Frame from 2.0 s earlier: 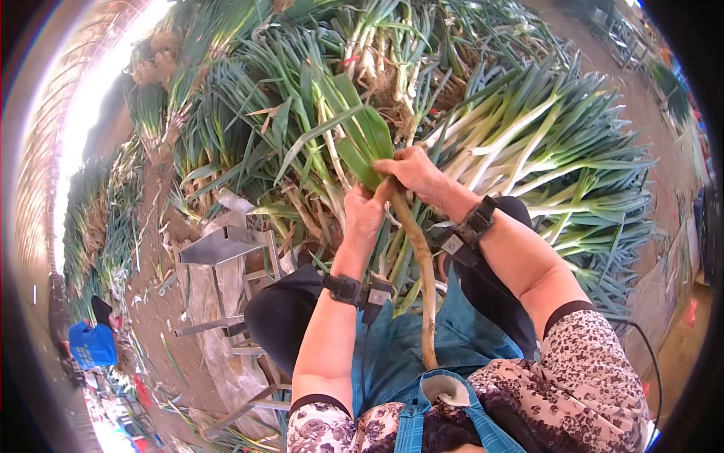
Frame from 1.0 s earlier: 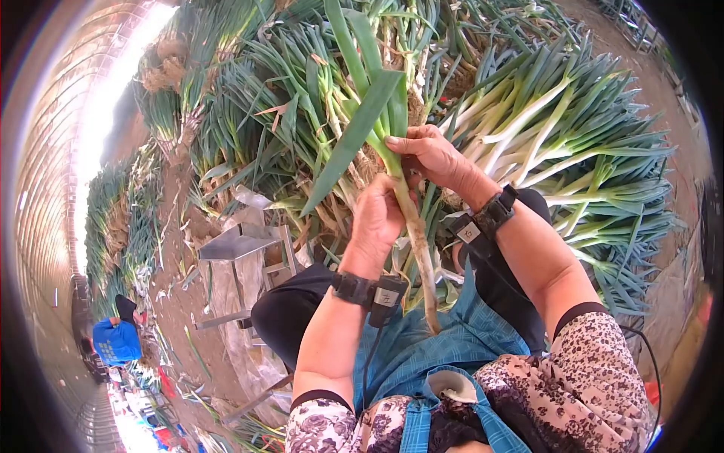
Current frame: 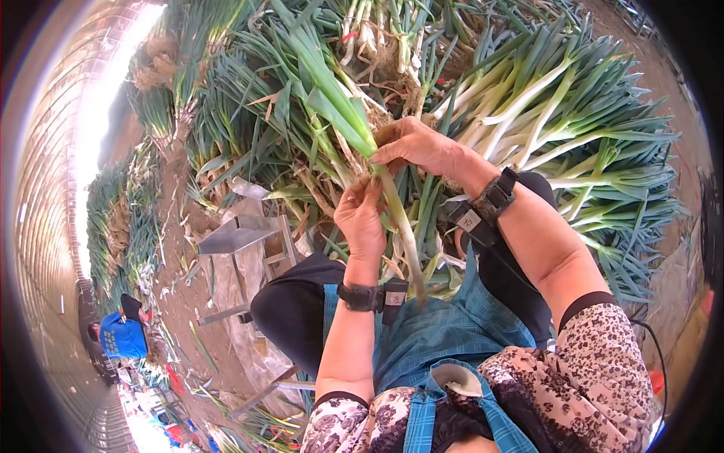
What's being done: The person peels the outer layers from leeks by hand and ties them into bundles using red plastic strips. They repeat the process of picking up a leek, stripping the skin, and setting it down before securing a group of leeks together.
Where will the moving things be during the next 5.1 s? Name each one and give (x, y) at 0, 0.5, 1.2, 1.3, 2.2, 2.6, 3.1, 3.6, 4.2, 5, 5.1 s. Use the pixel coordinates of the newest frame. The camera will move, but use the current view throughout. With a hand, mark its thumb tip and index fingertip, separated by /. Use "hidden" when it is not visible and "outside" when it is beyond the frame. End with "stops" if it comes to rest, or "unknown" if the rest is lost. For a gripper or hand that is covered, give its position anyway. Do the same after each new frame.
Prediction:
long leek with green leaves: (378, 165) (387, 133) (391, 127) (377, 138) (376, 160) (378, 156) (350, 167) (313, 204) (303, 210) (306, 220) (290, 220)
left hand: (373, 180)/(372, 178) (378, 191)/(377, 193) (401, 183)/(389, 175) (393, 179)/(397, 176) (379, 179)/(379, 183) (381, 183)/(383, 184) (360, 156)/(360, 155) (315, 196)/(311, 192) (297, 200)/(295, 195) (289, 215)/(290, 208) (273, 218)/(276, 210)
right hand: (372, 157)/(368, 152) (376, 124)/(381, 121) (377, 114)/(390, 106) (376, 121)/(383, 113) (368, 153)/(371, 145) (368, 144)/(370, 135) (365, 150)/(370, 148) (367, 224)/(372, 218) (371, 230)/(377, 220) (395, 222)/(403, 221) (411, 224)/(417, 221)

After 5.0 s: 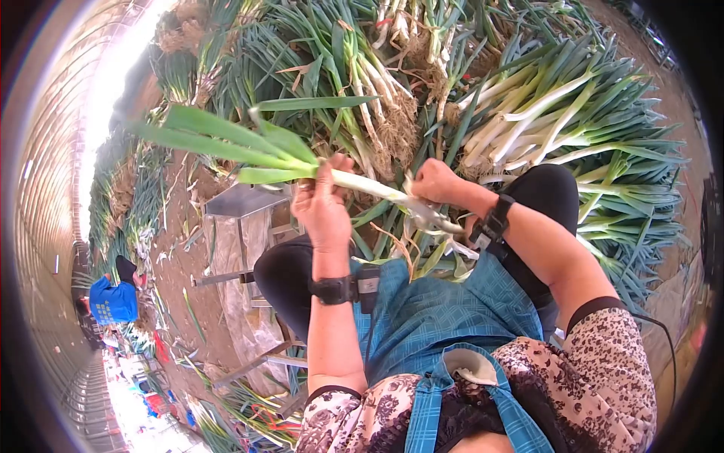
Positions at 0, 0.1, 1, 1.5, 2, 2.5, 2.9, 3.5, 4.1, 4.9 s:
long leek with green leaves: (330, 176) (315, 174) (445, 112) (477, 104) (463, 97) (460, 93) (439, 99) (452, 96) (402, 120) (302, 186)
left hand: (319, 162)/(320, 157) (303, 162)/(306, 156) (441, 205)/(440, 206) (408, 246)/(399, 231) (421, 197)/(425, 197) (411, 194)/(396, 191) (428, 163)/(422, 158) (399, 160)/(400, 158) (415, 162)/(409, 148) (286, 162)/(310, 175)
right hand: (415, 193)/(422, 194) (429, 199)/(435, 198) (439, 76)/(429, 87) (479, 60)/(473, 66) (463, 67)/(461, 70) (453, 68)/(460, 66) (429, 78)/(437, 72) (456, 59)/(458, 61) (406, 96)/(392, 104) (391, 200)/(395, 197)

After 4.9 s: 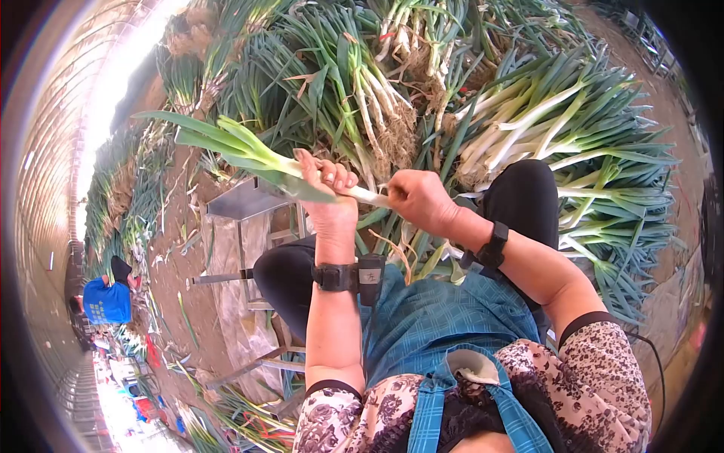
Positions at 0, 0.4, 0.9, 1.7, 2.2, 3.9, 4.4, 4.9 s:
long leek with green leaves: (311, 177) (288, 194) (214, 237) (287, 203) (277, 222) hidden hidden hidden
left hand: (299, 152)/(320, 166) (260, 172)/(287, 186) (188, 224)/(225, 237) (282, 187)/(317, 206) (251, 205)/(288, 219) (152, 406)/(151, 398) (358, 156)/(364, 165) (363, 114)/(369, 120)
right hand: (393, 194)/(397, 192) (419, 161)/(425, 159) (405, 196)/(400, 181) (387, 220)/(391, 216) (421, 176)/(421, 178) (403, 239)/(412, 231) (406, 153)/(413, 160) (416, 68)/(426, 70)

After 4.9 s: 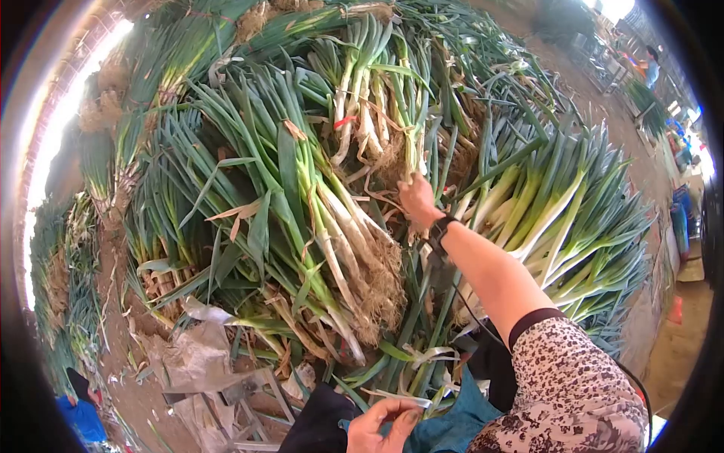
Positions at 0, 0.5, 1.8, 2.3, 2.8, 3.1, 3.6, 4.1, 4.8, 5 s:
red plastic strip: (344, 121) (344, 121) (344, 121) (368, 116) (389, 188) (384, 191) (380, 192) (379, 191) (440, 295) (452, 323)
small bunch of leeks: (358, 84) (358, 84) (358, 84) (360, 79) (377, 121) (384, 124) (388, 222) stops
slender leek: (416, 136) (396, 156) hidden hidden hidden hidden hidden hidden hidden hidden
unpeeled leek with spreading leaves: hidden hidden hidden hidden hidden hidden hidden hidden (396, 246) (409, 281)
left hand: (413, 410)/(416, 404) (404, 381)/(406, 378) (374, 377)/(368, 355) (372, 394)/(363, 372) (435, 425)/(423, 402) (445, 432)/(435, 409) (432, 438)/(424, 412) (438, 440)/(426, 419) (432, 425)/(417, 410) (436, 409)/(419, 393)
right hand: (400, 184)/(411, 183) (387, 212)/(386, 208) (328, 137)/(364, 116) (370, 133)/(378, 107) (393, 200)/(401, 174) (388, 207)/(399, 184) (393, 197)/(388, 195) (382, 201)/(383, 191) (435, 341)/(442, 340) (448, 369)/(455, 367)

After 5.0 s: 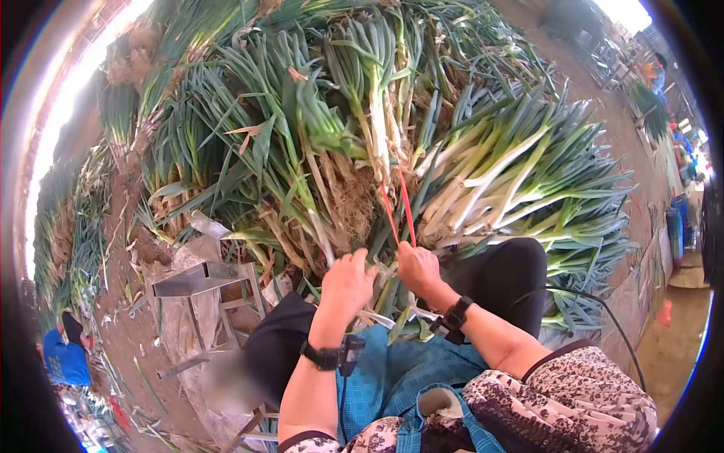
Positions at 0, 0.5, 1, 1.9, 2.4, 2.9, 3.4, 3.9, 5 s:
red plastic strip: (402, 210) (366, 243) (332, 256) (353, 270) (401, 300) (359, 312) (373, 350) (411, 352) (377, 354)
unpeeled leek with spreading leaves: (360, 153) (335, 187) (308, 204) (316, 229) (325, 227) (333, 168) (347, 176) stops
left hand: (378, 270)/(364, 252) (357, 218)/(366, 223) (322, 229)/(335, 237) (336, 248)/(322, 241) (384, 314)/(388, 311) (343, 330)/(341, 318) (366, 359)/(351, 341) (411, 367)/(409, 364) (367, 364)/(378, 364)
right hand: (398, 252)/(405, 252) (399, 281)/(395, 273) (346, 239)/(341, 241) (364, 293)/(363, 297) (335, 241)/(336, 244) (327, 212)/(337, 210) (385, 352)/(377, 346) (415, 303)/(416, 317) (395, 345)/(398, 327)

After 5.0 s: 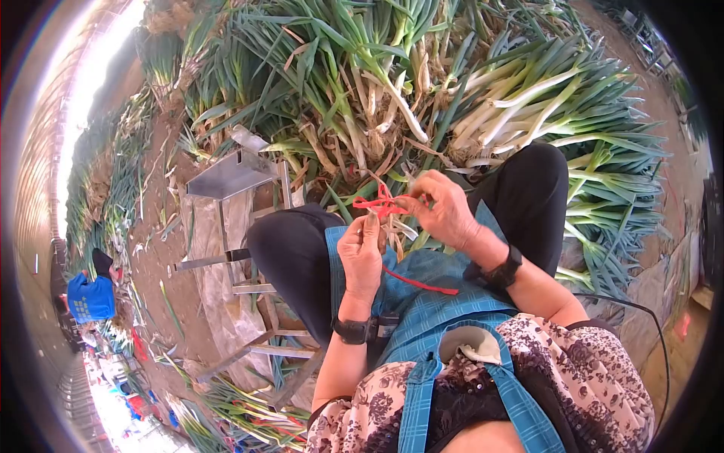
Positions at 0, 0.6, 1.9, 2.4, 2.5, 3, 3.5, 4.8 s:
red plastic strip: (385, 211) (398, 217) (355, 232) (309, 225) (335, 248) hidden hidden hidden
unpeeled leek with spreading leaves: (376, 70) (376, 70) (376, 70) (376, 70) (376, 70) (376, 70) (372, 64) (385, 130)
left hand: (373, 215)/(385, 223) (388, 200)/(390, 210) (257, 234)/(264, 260) (386, 242)/(373, 224) (284, 305)/(285, 292) (194, 387)/(186, 383) (255, 162)/(259, 157) (408, 228)/(400, 233)
right hand: (404, 204)/(411, 190) (400, 221)/(406, 222) (468, 149)/(468, 156) (357, 152)/(355, 163) (365, 125)/(358, 135) (410, 140)/(415, 146) (403, 133)/(410, 134) (401, 144)/(389, 157)

